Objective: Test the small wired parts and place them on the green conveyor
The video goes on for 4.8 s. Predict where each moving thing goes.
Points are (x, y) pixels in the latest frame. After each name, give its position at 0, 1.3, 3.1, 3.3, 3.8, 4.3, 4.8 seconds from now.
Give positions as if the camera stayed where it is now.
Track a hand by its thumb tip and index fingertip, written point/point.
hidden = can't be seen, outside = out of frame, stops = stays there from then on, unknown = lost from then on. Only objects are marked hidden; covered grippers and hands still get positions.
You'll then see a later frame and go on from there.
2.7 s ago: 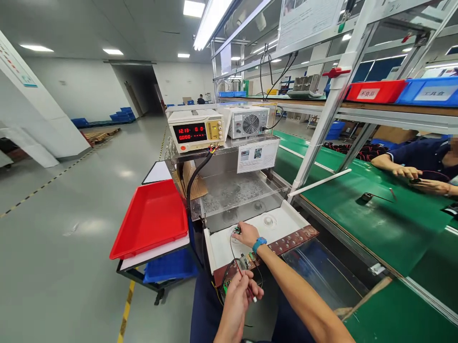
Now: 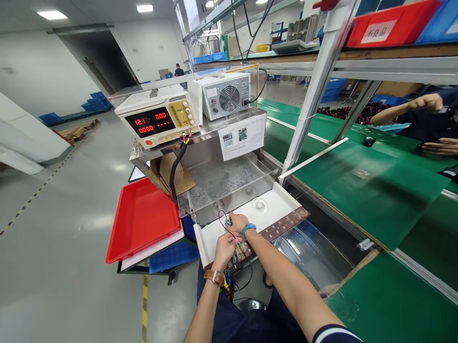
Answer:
small cylindrical part with red-black wire: (228, 220) (225, 224) (389, 179) (389, 179) hidden hidden hidden
small cylindrical part with red-black wire: hidden hidden outside (362, 245) (221, 229) (226, 223) (224, 226)
left hand: (242, 238)/(238, 236) (239, 240)/(236, 237) (242, 232)/(241, 231) (254, 241)/(254, 237) (248, 275)/(255, 273) unknown
right hand: (227, 227)/(230, 219) (226, 228)/(225, 223) outside (361, 227)/(342, 236) (220, 223)/(227, 229) (220, 218)/(227, 224) (229, 229)/(226, 221)

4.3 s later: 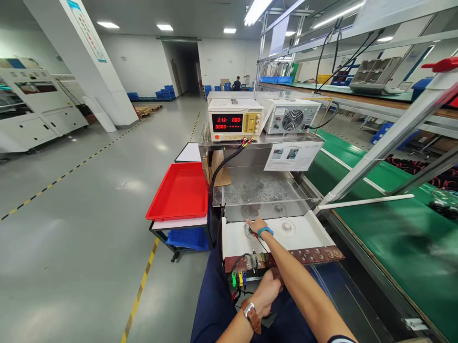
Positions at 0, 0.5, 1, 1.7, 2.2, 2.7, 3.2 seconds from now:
right hand: (247, 219)/(251, 228) (252, 233)/(251, 225) stops

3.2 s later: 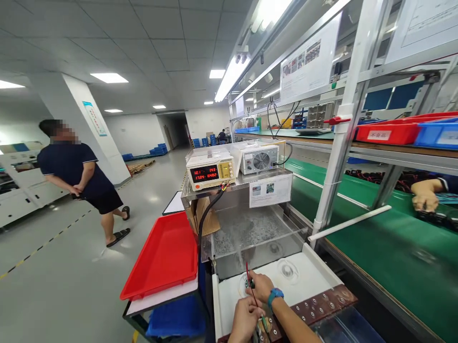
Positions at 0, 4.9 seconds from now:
small cylindrical part with red-black wire: (251, 283) (450, 252)
right hand: (250, 290)/(249, 280) outside

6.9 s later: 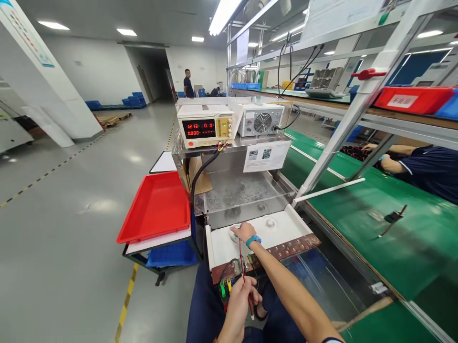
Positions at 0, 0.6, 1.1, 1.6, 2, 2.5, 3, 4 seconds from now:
small cylindrical part with red-black wire: (235, 232) (242, 227) (248, 227) (248, 228) (247, 228) (245, 228) stops
left hand: (251, 275)/(255, 284) (257, 270)/(260, 279) (253, 244)/(252, 247) (251, 246)/(252, 248) (250, 247)/(251, 249) (250, 248)/(251, 250) stops
right hand: (233, 226)/(239, 232) (237, 237)/(238, 230) stops

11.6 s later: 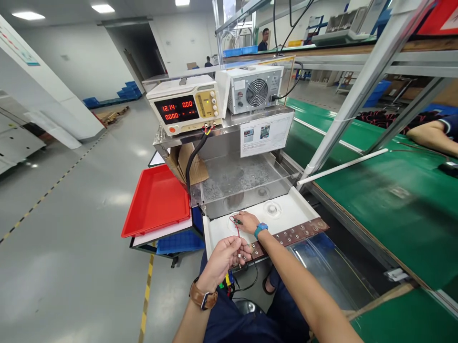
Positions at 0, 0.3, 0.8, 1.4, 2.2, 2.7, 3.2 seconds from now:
left hand: (243, 237)/(246, 244) (247, 232)/(248, 237) (251, 234)/(248, 232) (252, 236)/(248, 235) stops

